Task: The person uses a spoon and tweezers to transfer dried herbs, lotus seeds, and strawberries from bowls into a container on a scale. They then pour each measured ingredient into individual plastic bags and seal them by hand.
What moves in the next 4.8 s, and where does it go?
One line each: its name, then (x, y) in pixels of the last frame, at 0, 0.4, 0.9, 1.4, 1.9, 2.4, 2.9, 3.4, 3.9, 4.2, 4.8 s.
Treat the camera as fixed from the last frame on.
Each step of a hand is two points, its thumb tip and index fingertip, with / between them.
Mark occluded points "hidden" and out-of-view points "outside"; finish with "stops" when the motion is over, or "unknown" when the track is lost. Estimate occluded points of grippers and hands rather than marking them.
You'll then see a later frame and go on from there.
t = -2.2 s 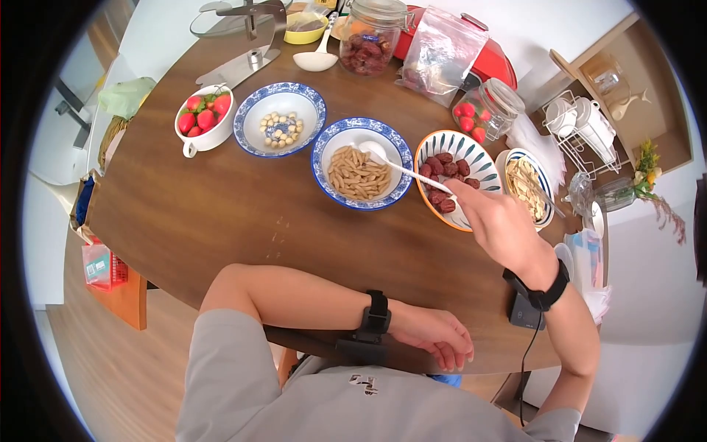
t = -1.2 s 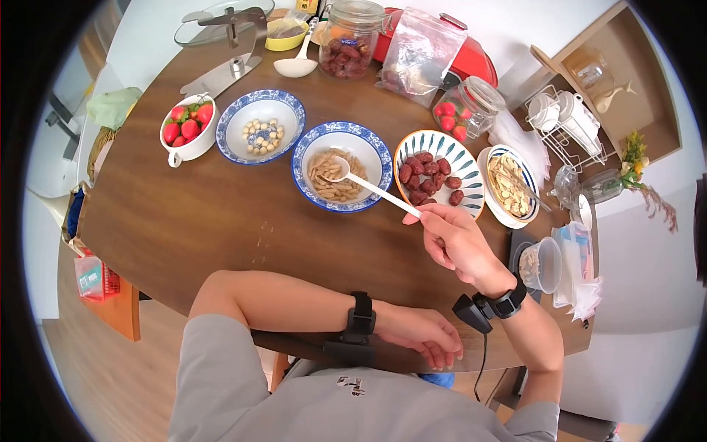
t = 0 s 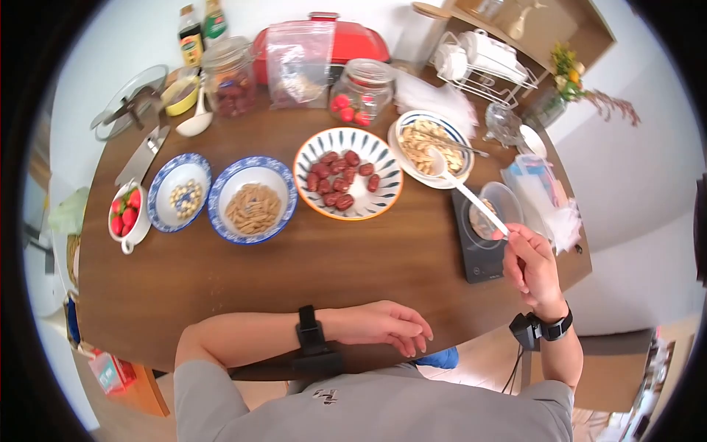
white long-handled plastic spoon: (464, 190) (527, 229) (533, 219) (310, 187) (265, 197) (262, 208) (287, 215) stops
clear zip bag with red seal: hidden hidden hidden hidden hidden hidden hidden (549, 208) (598, 178) (538, 227) (494, 273)
left hand: (418, 332)/(428, 340) (417, 330)/(428, 337) (418, 328)/(429, 336) (420, 330)/(428, 339) (421, 331)/(428, 341) (421, 332)/(427, 341) (416, 331)/(428, 338) (416, 330)/(428, 336) (428, 331)/(439, 327) (457, 242)/(460, 226) (476, 343)/(484, 209)
right hand: (513, 234)/(495, 238) (555, 270)/(542, 271) (560, 266)/(560, 254) (394, 210)/(378, 188) (322, 221)/(301, 202) (325, 245)/(305, 214) (569, 165)/(574, 165) (566, 194)/(573, 200) (631, 191)/(630, 197) (609, 239)/(607, 247) (483, 307)/(501, 307)

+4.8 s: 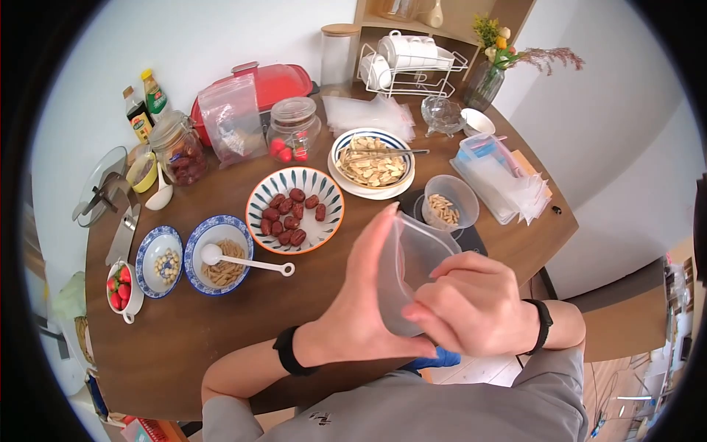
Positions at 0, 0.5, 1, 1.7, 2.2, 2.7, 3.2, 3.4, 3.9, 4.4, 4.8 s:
clear plastic cup: (450, 203) (450, 203) (450, 203) (450, 203) (450, 203) (450, 205) (458, 205) (462, 195) (420, 212) (407, 214) (400, 220)
clear zip bag with red seal: (418, 271) (398, 292) (416, 314) (401, 312) (395, 299) (394, 298) (396, 301) (396, 301) (387, 305) stops
left hand: (430, 340)/(389, 214) (406, 362)/(400, 219) (381, 325)/(384, 274) (377, 407)/(417, 225) (406, 344)/(408, 233) (404, 335)/(404, 233) (409, 331)/(406, 235) (410, 326)/(409, 240) (406, 307)/(399, 234) (403, 307)/(393, 222) (406, 306)/(391, 221)
right hand: (412, 306)/(432, 302) (427, 333)/(435, 306) (447, 330)/(467, 310) (421, 349)/(448, 339) (495, 231)/(502, 223) (474, 207)/(475, 226) (486, 205)/(487, 223) (496, 196)/(499, 219) (479, 213)/(495, 233) (473, 229)/(496, 241) (471, 240)/(493, 249)

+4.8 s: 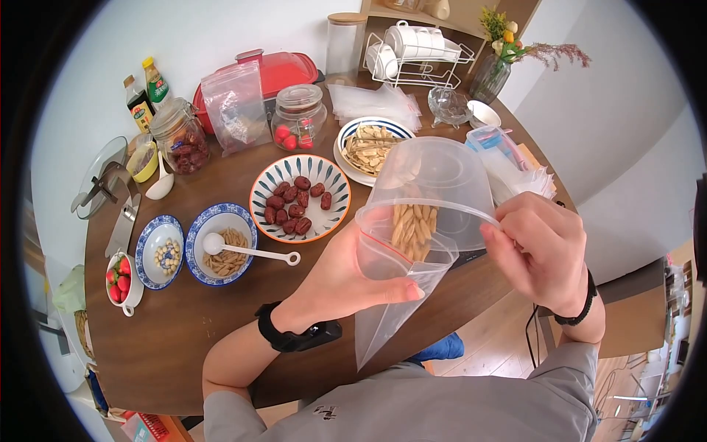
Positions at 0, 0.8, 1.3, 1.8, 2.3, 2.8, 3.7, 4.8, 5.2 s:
clear plastic cup: (429, 202) (483, 156) (460, 196) stops
clear zip bag with red seal: (398, 293) (403, 264) (408, 255) (393, 270) (386, 264) (398, 249) (417, 156) (360, 204) (349, 217)
left hand: (419, 296)/(402, 209) (419, 311)/(405, 207) (417, 301)/(413, 217) (399, 311)/(398, 246) (387, 312)/(373, 250) (368, 268)/(365, 233) (365, 224)/(378, 218) (332, 210)/(340, 209) (328, 206)/(338, 204)
right hand: (487, 228)/(510, 238) (522, 166)/(525, 196) (487, 199)/(482, 221) (493, 228)/(499, 236) (491, 241)/(497, 244) (409, 295)/(404, 249) (418, 227)/(410, 227) (373, 207)/(366, 212) (382, 208)/(365, 208)

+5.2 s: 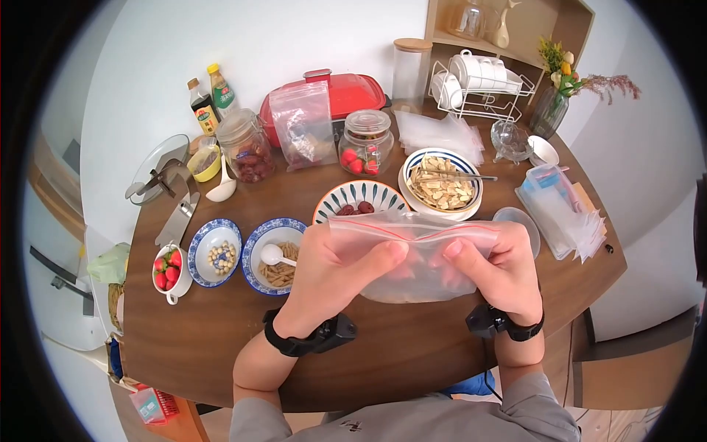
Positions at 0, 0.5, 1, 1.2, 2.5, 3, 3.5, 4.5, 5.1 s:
clear zip bag with red seal: (414, 256) (416, 278) (415, 290) (413, 295) (414, 328) (416, 312) (413, 312) (411, 340) (433, 327)
left hand: (396, 245)/(405, 242) (392, 259)/(404, 254) (401, 277)/(408, 265) (407, 284)/(408, 277) (406, 305)/(407, 303) (367, 302)/(380, 296) (315, 285)/(344, 291) (340, 359)/(341, 328) (384, 298)/(391, 289)
right hand: (445, 252)/(430, 249) (444, 268)/(442, 274) (438, 284)/(440, 285) (432, 288)/(436, 288) (434, 315)/(448, 310) (462, 337)/(495, 321) (494, 367)/(523, 316) (464, 353)/(501, 335) (458, 352)/(492, 331)

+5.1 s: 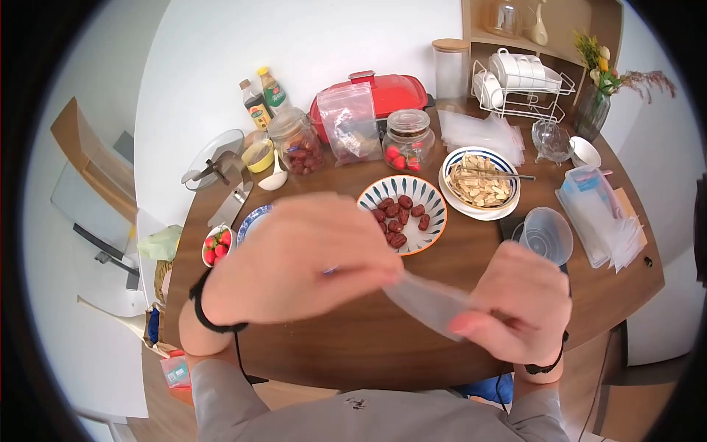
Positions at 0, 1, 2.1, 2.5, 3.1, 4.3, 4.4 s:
white long-handled plastic spoon: (335, 249) (335, 249) (335, 249) (327, 251) (273, 220) (271, 251) (272, 246)
clear zip bag with red seal: (429, 304) (351, 129) stops
left hand: (381, 267)/(387, 259) (338, 102)/(339, 101) (359, 359)/(372, 357) (419, 364)/(430, 377) (422, 349)/(431, 363) stops
right hand: (443, 328)/(484, 316) (469, 316)/(491, 293) (388, 266)/(392, 245) (367, 278)/(359, 256) (297, 212)/(297, 211) (290, 245)/(289, 245) (293, 240)/(294, 244)

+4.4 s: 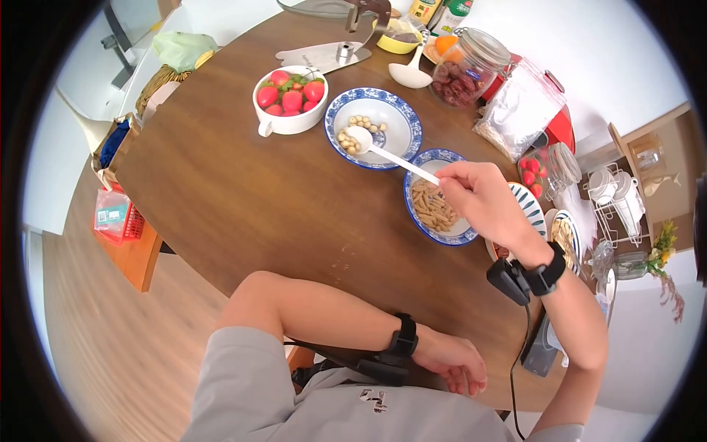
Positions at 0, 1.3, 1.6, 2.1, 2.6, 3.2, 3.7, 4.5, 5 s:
white long-handled plastic spoon: (394, 159) (398, 146) (421, 144) (576, 254) (580, 354) (589, 348) (569, 286) (537, 270) (537, 270)
right hand: (446, 184)/(435, 184) (445, 175)/(437, 183) (471, 179)/(461, 186) (594, 304)/(586, 305) (580, 385)/(574, 387) (592, 379)/(595, 374) (583, 326)/(589, 314) (578, 319)/(589, 307) (604, 354)/(601, 362)

